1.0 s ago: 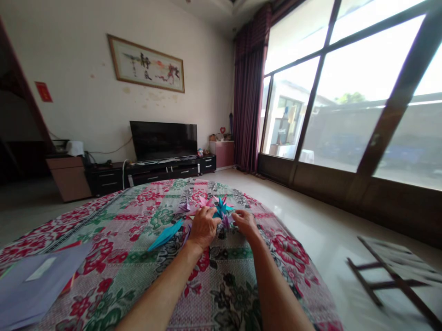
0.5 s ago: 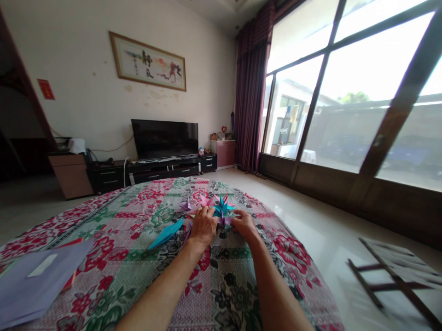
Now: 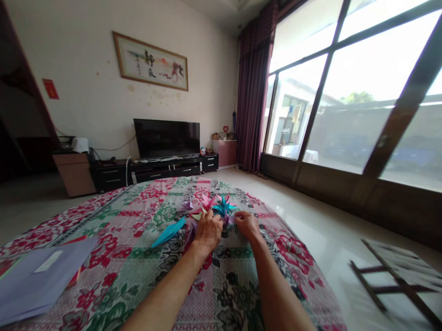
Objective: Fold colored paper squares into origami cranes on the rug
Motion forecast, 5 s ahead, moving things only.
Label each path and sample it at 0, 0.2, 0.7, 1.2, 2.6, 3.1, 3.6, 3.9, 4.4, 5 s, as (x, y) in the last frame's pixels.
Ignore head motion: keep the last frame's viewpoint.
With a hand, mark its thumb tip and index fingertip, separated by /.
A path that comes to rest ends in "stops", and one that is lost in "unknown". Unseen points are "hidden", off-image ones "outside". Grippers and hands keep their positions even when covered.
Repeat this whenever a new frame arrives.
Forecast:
purple paper crane: (191, 230) (191, 230) (191, 230) (191, 230) (193, 229) (196, 229) (204, 229) (208, 228) (215, 227) (227, 229)
left hand: (221, 223)/(222, 228) (220, 224)/(221, 229) (220, 224)/(220, 230) (221, 221)/(221, 226) (184, 227)/(187, 231) (188, 224)/(189, 223) (193, 226)/(198, 223) (197, 224)/(201, 222) (202, 226)/(208, 224) (220, 227)/(224, 225)
right hand: (237, 218)/(234, 216) (237, 218)/(233, 218) (236, 219)/(232, 222) (237, 214)/(233, 215) (204, 229)/(200, 232) (206, 228)/(204, 228) (213, 232)/(212, 236) (217, 229)/(218, 241) (229, 221)/(232, 235) (240, 222)/(239, 222)

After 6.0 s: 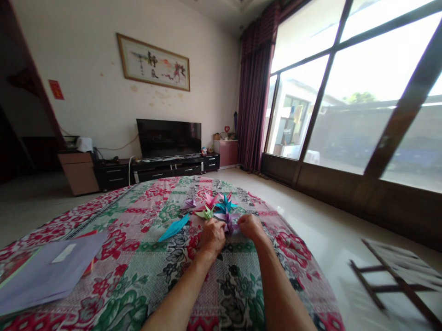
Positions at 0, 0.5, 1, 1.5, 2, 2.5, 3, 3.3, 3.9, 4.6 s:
purple paper crane: (231, 227) (231, 226) (229, 226) (218, 228) stops
left hand: (222, 226)/(226, 225) (219, 224)/(225, 221) (215, 219)/(219, 216) (199, 215)/(203, 205) (205, 219)/(212, 212) (205, 220)/(212, 213) (205, 220)/(212, 212) (203, 219)/(210, 212) (207, 221)/(213, 214) (189, 209)/(192, 202)
right hand: (242, 226)/(237, 225) (241, 223)/(237, 222) (241, 219)/(236, 218) (218, 205)/(209, 203) (216, 206)/(213, 211) (218, 208)/(215, 210) (216, 204)/(214, 208) (217, 205)/(215, 207) (217, 208)/(214, 211) (216, 209)/(215, 214)

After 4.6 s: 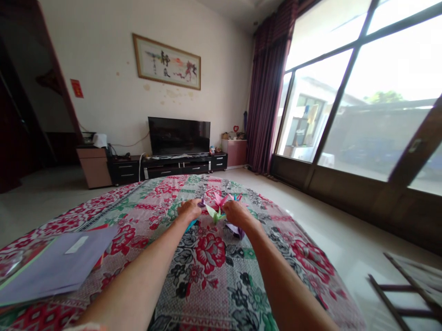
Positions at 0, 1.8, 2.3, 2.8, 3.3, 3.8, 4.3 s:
purple paper crane: (202, 203) (215, 228) (218, 228) (203, 221) (203, 221) (212, 224) (221, 226)
left hand: (198, 209)/(201, 201) (211, 231)/(217, 233) (209, 230)/(214, 231) (215, 232)/(220, 229) (217, 232)/(220, 230) (218, 231)/(222, 227) (215, 229)/(223, 222)
right hand: (227, 211)/(225, 215) (219, 209)/(214, 210) (226, 220)/(222, 220) (231, 210)/(225, 210) (245, 208)/(238, 205) (249, 215)/(246, 219) (242, 214)/(238, 217)

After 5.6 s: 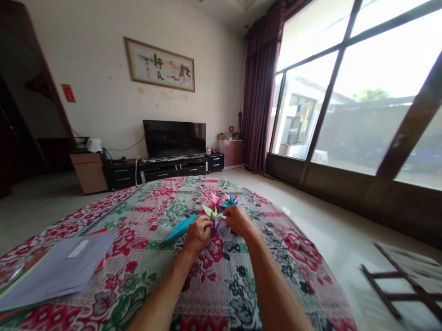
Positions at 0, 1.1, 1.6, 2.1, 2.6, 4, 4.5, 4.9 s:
blue folded paper: (180, 228) (180, 228) (180, 228) (185, 224) (173, 220) (169, 242) stops
left hand: (208, 227)/(215, 226) (205, 226)/(215, 216) (204, 227)/(212, 211) (183, 229)/(184, 219) (167, 226)/(172, 224) (163, 244)/(170, 242) (163, 241)/(167, 244) (162, 240)/(168, 240)
right hand: (230, 219)/(222, 215) (237, 210)/(231, 206) (236, 209)/(231, 206) (209, 226)/(203, 229) (180, 222)/(179, 228) (175, 245)/(169, 242) stops

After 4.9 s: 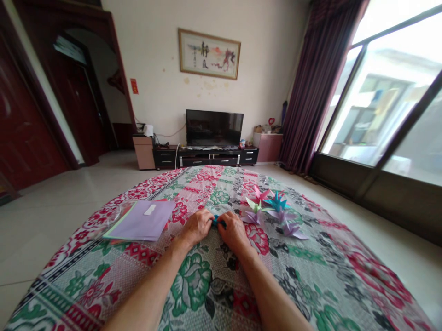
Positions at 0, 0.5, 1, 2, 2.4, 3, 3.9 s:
right hand: (221, 224)/(217, 222) (222, 227)/(218, 225) (222, 221)/(219, 225) (226, 220)/(221, 224) (224, 221)/(221, 224) (229, 215)/(225, 214) (219, 223)/(220, 224)

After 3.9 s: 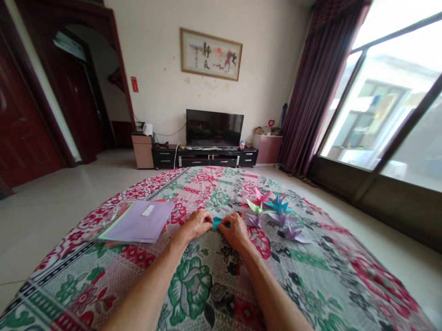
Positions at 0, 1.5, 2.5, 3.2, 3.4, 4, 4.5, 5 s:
blue folded paper: (217, 222) (215, 225) (218, 210) stops
left hand: (210, 225)/(213, 224) (207, 226)/(214, 230) (196, 199)/(196, 197) (215, 208)/(218, 209) (214, 207)/(218, 209) (215, 211)/(219, 208) stops
right hand: (220, 225)/(221, 226) (224, 223)/(217, 222) (220, 217)/(218, 212) (218, 212)/(215, 209) (219, 211)/(219, 208) (218, 211)/(218, 209) (220, 211)/(220, 209) (222, 211)/(221, 208)

